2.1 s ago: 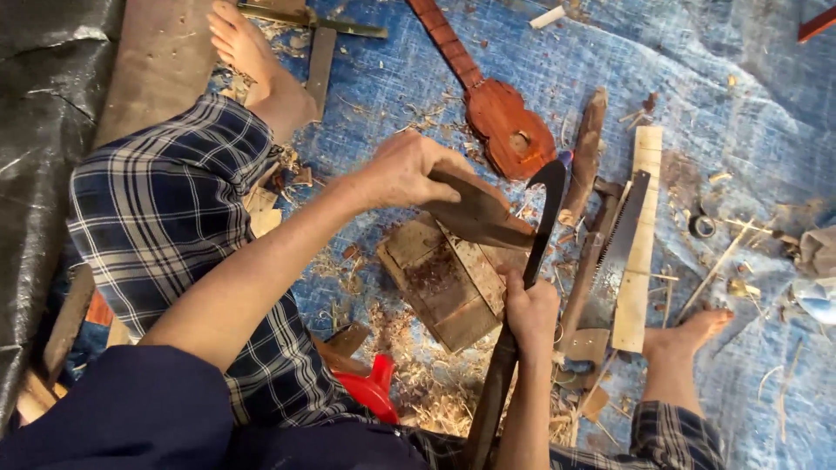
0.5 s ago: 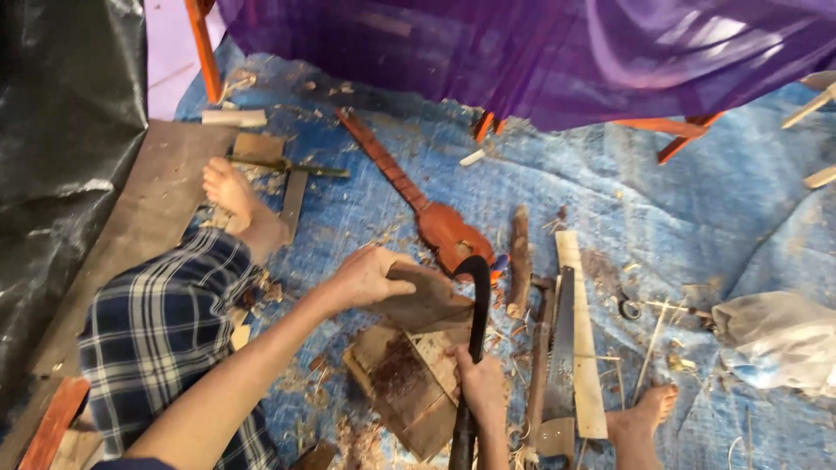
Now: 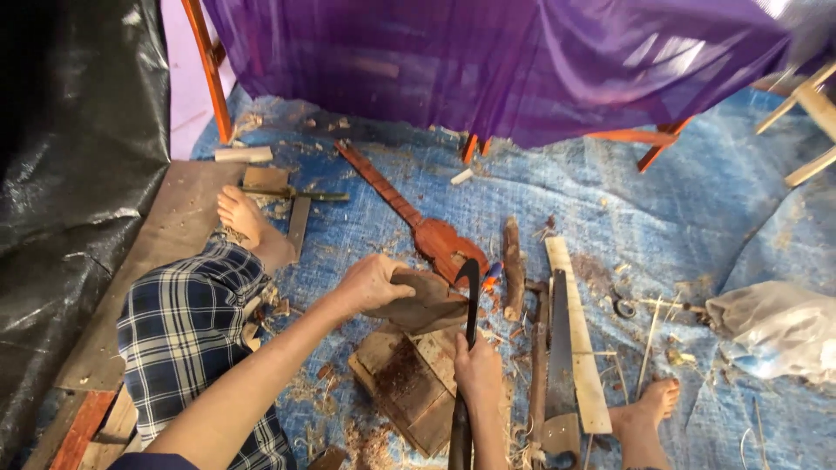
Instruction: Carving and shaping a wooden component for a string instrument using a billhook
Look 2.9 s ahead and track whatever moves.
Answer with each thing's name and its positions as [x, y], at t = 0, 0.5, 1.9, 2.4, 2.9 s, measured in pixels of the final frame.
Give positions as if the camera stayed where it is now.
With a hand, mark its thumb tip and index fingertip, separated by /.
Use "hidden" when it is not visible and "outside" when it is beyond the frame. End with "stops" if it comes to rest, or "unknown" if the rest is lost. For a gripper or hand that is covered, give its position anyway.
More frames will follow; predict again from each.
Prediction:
dark guitar-shaped wooden board: [415, 302] [417, 302] [410, 326] [414, 310] [417, 306]
black curved billhook: [469, 343] [466, 329] [467, 344] [469, 330] [473, 324]
left hand: [407, 294]/[410, 286] [407, 291]/[411, 260] [407, 366]/[411, 323] unknown
right hand: [461, 338]/[462, 340] [459, 329]/[453, 330] [448, 336]/[446, 335] [446, 322]/[456, 323] [454, 317]/[461, 317]

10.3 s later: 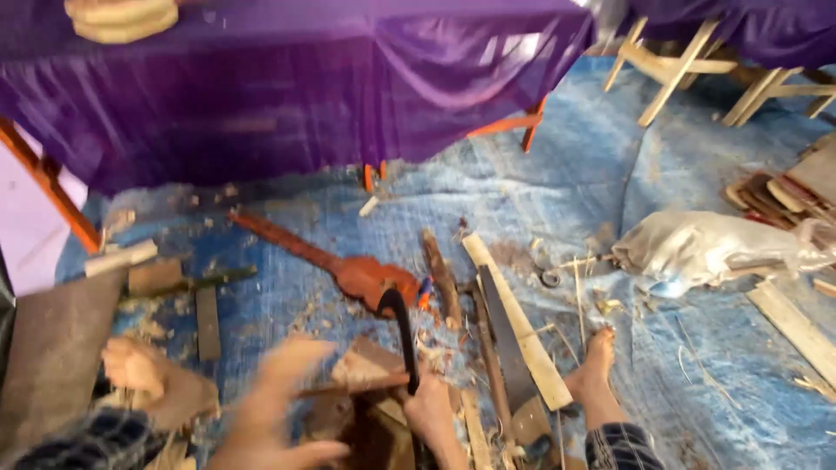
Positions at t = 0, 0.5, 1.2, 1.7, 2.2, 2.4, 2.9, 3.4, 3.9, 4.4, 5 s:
dark guitar-shaped wooden board: [353, 388] [330, 368] [336, 359] [343, 367] [342, 377] [346, 378] [349, 370] [334, 379] [359, 391] [356, 382] [349, 316]
black curved billhook: [413, 381] [436, 380] [416, 396] [415, 392] [427, 393] [421, 390] [428, 388] [439, 403] [463, 386] [461, 385] hidden
right hand: [396, 394]/[394, 383] [423, 379]/[420, 372] [410, 396]/[411, 411] [410, 397]/[412, 402] [423, 403]/[420, 393] [420, 400]/[422, 407] [424, 390]/[427, 401] [430, 399]/[428, 416] [441, 410]/[477, 365] [451, 404]/[460, 373] [421, 386]/[412, 370]

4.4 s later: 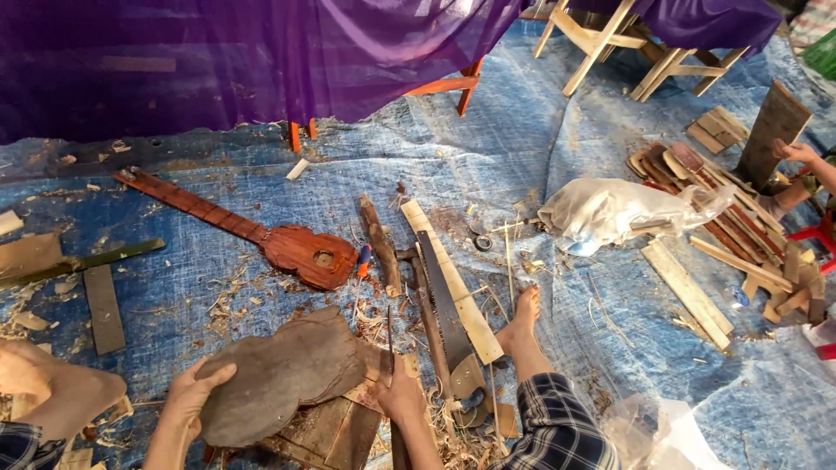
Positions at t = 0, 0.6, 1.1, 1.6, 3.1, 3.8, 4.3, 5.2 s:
dark guitar-shaped wooden board: [280, 375] [274, 304] [374, 345] [373, 330] [278, 331] stops
black curved billhook: [392, 367] hidden hidden [373, 417] [351, 374] [355, 356] [342, 369] [359, 359]
left hand: [235, 368]/[221, 359] [228, 311]/[222, 294] [373, 424]/[377, 421] [351, 401]/[358, 389] [270, 319]/[266, 316] [273, 316]/[270, 315] [273, 317]/[269, 316] [268, 317]/[268, 308]
right hand: [381, 386]/[390, 355] [355, 371]/[346, 355] [524, 292]/[522, 296] [484, 303]/[473, 303] [358, 380]/[360, 391] [362, 365]/[367, 375] [356, 370]/[366, 379] [363, 365]/[365, 371]

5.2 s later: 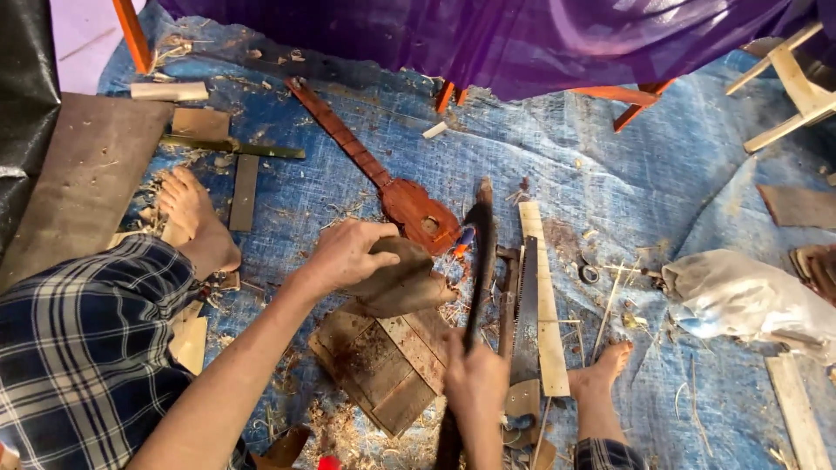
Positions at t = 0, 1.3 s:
black curved billhook: [472, 332] [448, 339]
left hand: [392, 256]/[394, 248] [400, 269]/[391, 271]
right hand: [448, 333]/[445, 339] [433, 332]/[426, 349]

